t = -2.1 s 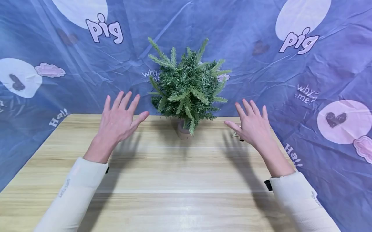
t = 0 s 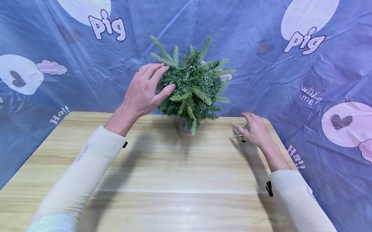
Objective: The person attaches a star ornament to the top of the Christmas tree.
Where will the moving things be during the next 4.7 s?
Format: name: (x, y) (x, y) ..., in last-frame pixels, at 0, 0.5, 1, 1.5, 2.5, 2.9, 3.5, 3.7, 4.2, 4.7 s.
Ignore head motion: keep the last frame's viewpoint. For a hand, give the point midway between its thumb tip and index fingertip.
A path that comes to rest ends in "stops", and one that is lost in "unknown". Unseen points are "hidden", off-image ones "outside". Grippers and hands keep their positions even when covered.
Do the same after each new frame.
left hand: (173, 75) (182, 73) (187, 70) (191, 69) (194, 72) stops
right hand: (243, 120) (245, 122) (246, 123) (246, 126) (247, 129) (251, 129) (255, 131) (254, 133) stops

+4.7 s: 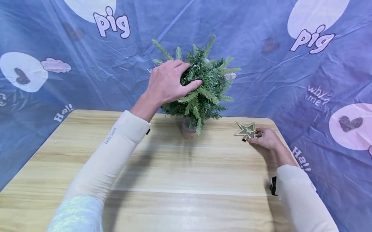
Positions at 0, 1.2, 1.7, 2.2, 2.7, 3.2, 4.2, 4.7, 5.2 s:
gold star tree topper: (246, 131) (246, 127) (246, 125) (247, 122) (247, 119) (247, 117) (245, 112) (245, 109) (244, 105)
right hand: (257, 135) (257, 130) (256, 129) (258, 125) (259, 122) (259, 121) (257, 116) (257, 114) (256, 110)

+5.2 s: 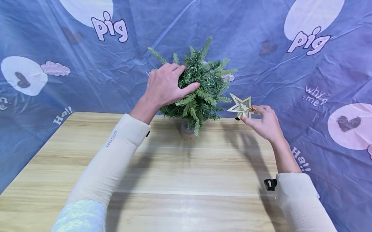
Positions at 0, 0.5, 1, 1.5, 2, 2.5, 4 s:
gold star tree topper: (242, 106) (241, 104) (240, 100) (241, 99) (243, 93) (244, 90) (242, 76)
right hand: (253, 111) (252, 108) (251, 105) (252, 103) (255, 99) (255, 96) (251, 82)

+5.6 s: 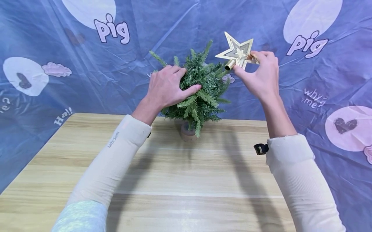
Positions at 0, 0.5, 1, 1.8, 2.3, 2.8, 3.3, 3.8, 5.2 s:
gold star tree topper: (238, 52) (234, 49) (229, 47) (221, 44) (218, 43) (216, 41) (214, 42) stops
right hand: (247, 58) (243, 53) (238, 51) (230, 49) (226, 47) (223, 47) (220, 49) (219, 49) (218, 52)

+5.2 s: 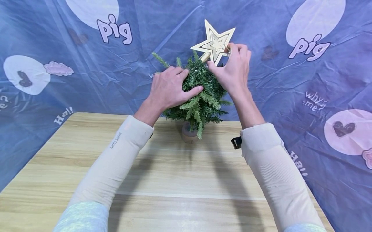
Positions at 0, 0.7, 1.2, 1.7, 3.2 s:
gold star tree topper: (215, 43) (212, 47) (210, 45) (207, 44) (198, 42)
right hand: (221, 54) (219, 54) (219, 54) (217, 50) (210, 45)

